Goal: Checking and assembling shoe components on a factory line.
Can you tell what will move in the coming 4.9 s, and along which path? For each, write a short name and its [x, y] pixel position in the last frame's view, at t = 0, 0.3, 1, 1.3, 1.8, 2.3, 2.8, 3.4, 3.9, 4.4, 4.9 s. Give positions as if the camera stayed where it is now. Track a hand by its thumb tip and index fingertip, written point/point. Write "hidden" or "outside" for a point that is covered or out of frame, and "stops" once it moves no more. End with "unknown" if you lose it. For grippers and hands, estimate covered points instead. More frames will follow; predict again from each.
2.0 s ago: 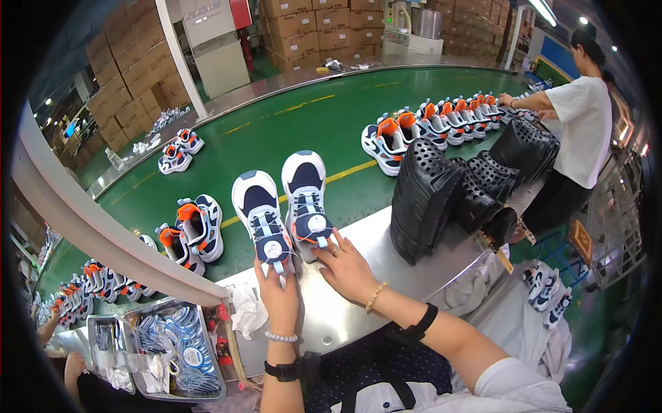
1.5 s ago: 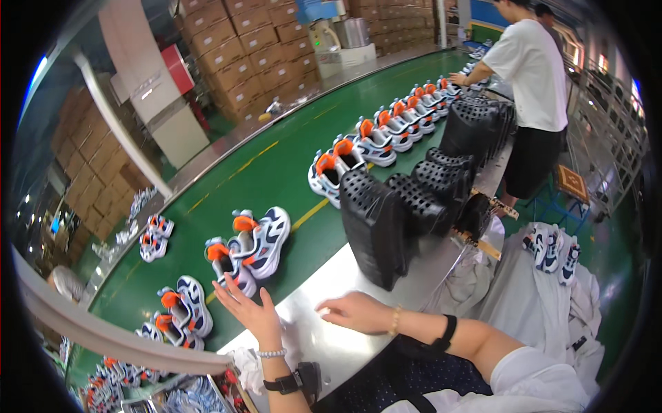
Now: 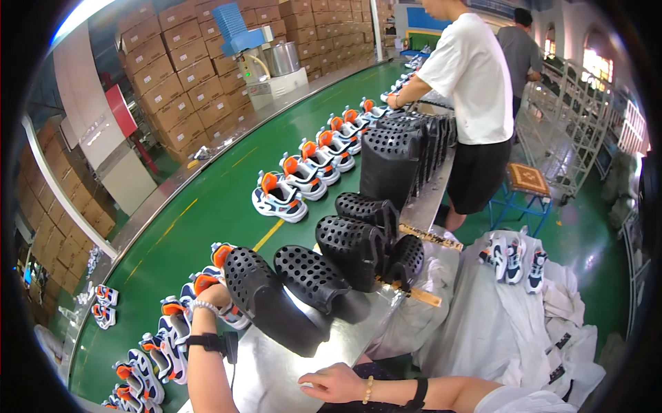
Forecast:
white and navy sneaker with orange tongue: [215, 294] [210, 300] [214, 310] [212, 312] [206, 316] [195, 319] stops
white and navy sneaker with orange tongue: [228, 258] [228, 258] [228, 258] [228, 258] [228, 258] [228, 258] [228, 258] [218, 293] [233, 293] [216, 302] [205, 318]
black perforated shoe insert: [350, 237] [350, 237] [346, 242] [356, 225] [197, 337] [203, 309] hidden hidden hidden hidden hidden
black perforated shoe insert: [366, 208] [366, 208] [366, 208] [366, 208] [366, 208] [366, 208] [366, 208] [352, 208] [381, 196] [377, 155] [210, 307]
left hand: [232, 297]/[233, 290] [213, 293]/[213, 279] [221, 321]/[220, 320] [208, 330]/[209, 323] [219, 340]/[197, 326] [224, 343]/[202, 332] [220, 343]/[206, 335] [214, 297]/[217, 295] [231, 280]/[226, 278] [237, 319]/[230, 317] [225, 340]/[213, 325]
right hand: [302, 390]/[298, 382] [295, 395]/[292, 388] [354, 235]/[371, 217] [362, 239]/[384, 223] [202, 339]/[209, 319] [202, 313]/[208, 311] [195, 320]/[203, 316] [356, 218]/[351, 208] [396, 215]/[394, 189] [384, 202]/[385, 168] [206, 318]/[207, 312]

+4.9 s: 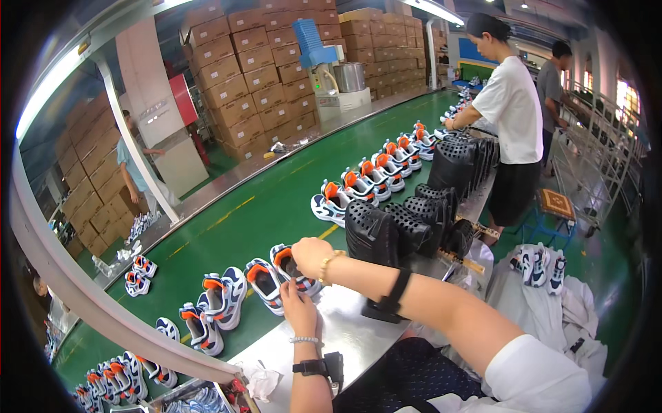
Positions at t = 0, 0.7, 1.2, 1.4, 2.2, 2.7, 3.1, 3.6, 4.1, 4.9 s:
white and navy sneaker with orange tongue: [266, 286] [266, 286] [266, 286] [254, 291] [213, 315] stops
white and navy sneaker with orange tongue: [293, 268] [290, 266] [285, 269] [276, 273] [242, 292] stops
white and navy sneaker with orange tongue: [333, 205] [333, 205] [333, 205] [333, 205] [324, 210] [302, 230] [295, 266] [284, 277] [272, 284] [281, 276]
white and navy sneaker with orange tongue: [358, 191] [358, 191] [358, 191] [358, 191] [351, 200] [330, 221] [309, 248] stops
left hand: [300, 295]/[293, 280] [304, 290]/[292, 281] [301, 293]/[289, 284] [294, 294]/[281, 287] [345, 220]/[336, 199] [329, 242]/[332, 235] [294, 265]/[294, 265] [290, 255]/[288, 256] [305, 302]/[301, 303] [282, 276]/[283, 269]
right hand: [300, 264]/[301, 261] [288, 263]/[289, 264] [278, 264]/[283, 266] [283, 275]/[284, 270] [406, 282]/[403, 279] [466, 186]/[461, 175] [505, 50]/[494, 39] [466, 128]/[459, 120] [421, 280]/[414, 279] [433, 209]/[450, 200]

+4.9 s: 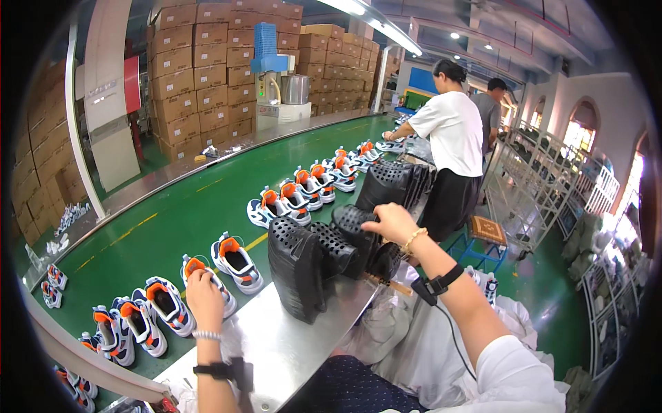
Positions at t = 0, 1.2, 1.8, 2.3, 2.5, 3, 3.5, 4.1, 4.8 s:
white and navy sneaker with orange tongue: [207, 285] [192, 288] [173, 301] stops
white and navy sneaker with orange tongue: [237, 263] [237, 263] [222, 276] [208, 287] [198, 291] [202, 289] [203, 289] [201, 288] [197, 289]
black perforated shoe insert: [355, 221] [197, 278] hidden hidden hidden hidden hidden hidden hidden
black perforated shoe insert: hidden hidden hidden [363, 218] [360, 217] [360, 180] [202, 284] hidden hidden
left hand: [208, 286]/[209, 278] [219, 312]/[205, 303] [216, 267]/[216, 260] [210, 274]/[206, 271] [202, 285]/[198, 280] [213, 293]/[210, 296] [210, 320]/[201, 301] [212, 316]/[202, 303] [214, 314]/[199, 306]
right hand: [362, 227]/[379, 219] [194, 289]/[199, 286] [362, 211]/[359, 203] [375, 227]/[378, 213] [369, 229]/[375, 212] [378, 200]/[383, 183] [212, 291]/[213, 278] [201, 285]/[203, 284] [188, 288]/[194, 286]

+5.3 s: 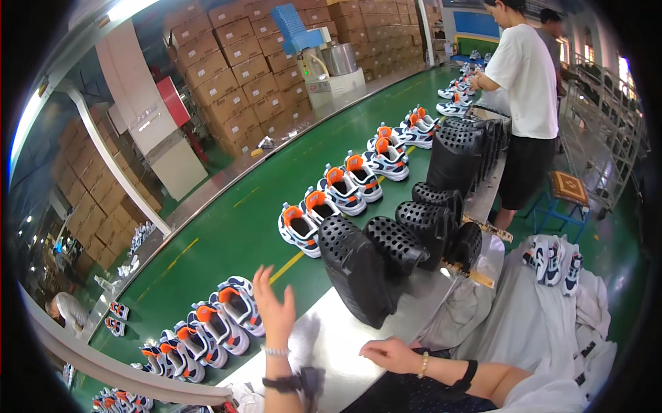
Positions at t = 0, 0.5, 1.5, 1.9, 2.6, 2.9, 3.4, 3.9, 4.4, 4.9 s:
white and navy sneaker with orange tongue: [300, 230] [284, 236] [276, 282] [278, 285] [271, 292] [269, 288] [264, 292] [260, 289] [243, 305] [243, 305]
white and navy sneaker with orange tongue: [323, 210] [313, 225] [299, 260] [299, 260] [299, 260] [299, 260] [299, 260] [299, 260] [288, 277] [281, 276]
black perforated shoe insert: [422, 217] [422, 217] [422, 217] [422, 217] [418, 186] [269, 306] [265, 288] hidden hidden hidden
left hand: [286, 290]/[270, 270] [315, 245]/[314, 239] [279, 277]/[278, 264] [286, 294]/[284, 294] [276, 302]/[269, 289] [287, 311]/[257, 299] [287, 315]/[261, 308] [284, 317]/[267, 306] [278, 277]/[280, 270] [281, 266]/[275, 269]
right hand: [362, 356]/[358, 354] [359, 359]/[356, 358] [370, 366]/[363, 367] [444, 215]/[447, 205] [434, 201]/[458, 190] [278, 308]/[298, 289] [261, 298]/[272, 292] [259, 297]/[265, 294] [404, 287]/[397, 266] [443, 209]/[447, 190]

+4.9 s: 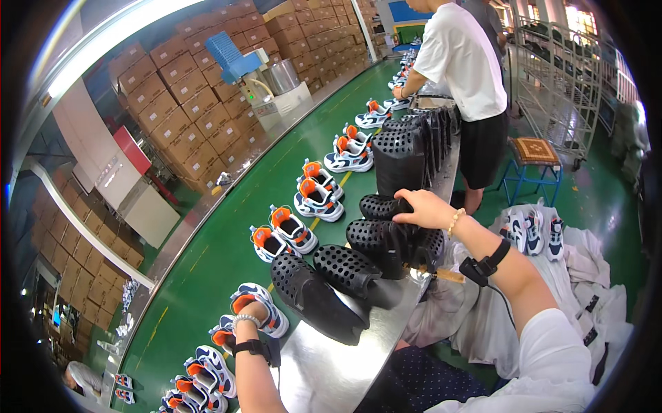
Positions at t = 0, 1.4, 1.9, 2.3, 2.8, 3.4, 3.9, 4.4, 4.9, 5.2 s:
white and navy sneaker with orange tongue: [228, 336] [228, 336] [228, 336] [228, 336] [220, 362] hidden hidden hidden [214, 371] [214, 371]
white and navy sneaker with orange tongue: [261, 309] [246, 333] [240, 335] [238, 338] [230, 349] [223, 346] [223, 346] [223, 346] hidden hidden
white and navy sneaker with orange tongue: [270, 245] [270, 245] [270, 245] [270, 245] [270, 245] [247, 269] [259, 299] [252, 312] [256, 323] [258, 323]
white and navy sneaker with orange tongue: [293, 229] [293, 229] [293, 229] [293, 229] [293, 229] [269, 248] [267, 284] stops
black perforated shoe insert: [385, 206] [248, 322] hidden hidden hidden hidden hidden hidden hidden hidden
left hand: [257, 300]/[253, 304] [268, 353]/[255, 343] [266, 350]/[251, 345] [267, 354]/[250, 348] [248, 366]/[233, 359] [265, 279]/[267, 264] [266, 301]/[261, 294] [267, 290]/[266, 286] [265, 333]/[267, 330] [266, 326]/[264, 325]
right hand: [395, 217]/[396, 197] [250, 331]/[252, 326] [248, 330]/[251, 324] [242, 329]/[246, 328] [305, 377]/[309, 376] unknown

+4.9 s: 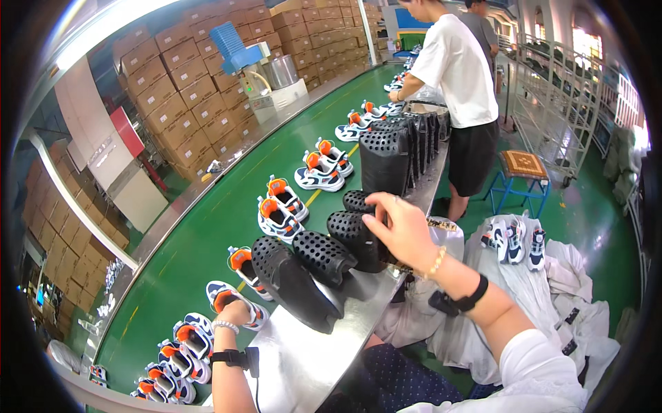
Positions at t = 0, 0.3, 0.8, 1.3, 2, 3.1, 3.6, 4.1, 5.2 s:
white and navy sneaker with orange tongue: [237, 306] [238, 307] [230, 309] [223, 309] [211, 316] [208, 326] stops
white and navy sneaker with orange tongue: [246, 268] [246, 268] [246, 268] [246, 268] [246, 268] [245, 301] [245, 296] [230, 308] [224, 310]
black perforated shoe insert: [352, 226] [351, 226] [216, 296] [230, 304] hidden hidden hidden hidden hidden
black perforated shoe insert: [362, 201] [362, 201] [362, 201] [362, 201] hidden [369, 202] [333, 177] [224, 305] hidden
left hand: [245, 315]/[247, 313] [246, 309]/[244, 308] [236, 331]/[218, 318] [251, 328]/[228, 321] [239, 333]/[225, 323] [250, 298]/[249, 297] [248, 308]/[246, 307] [249, 326]/[237, 319] [250, 328]/[232, 323]
right hand: [368, 223]/[371, 208] [360, 230]/[376, 215] [232, 298]/[252, 278] [226, 311]/[234, 306] [220, 337]/[214, 327] [392, 212]/[386, 191] [356, 204]/[357, 181] [225, 309]/[226, 303] [221, 304]/[224, 304]

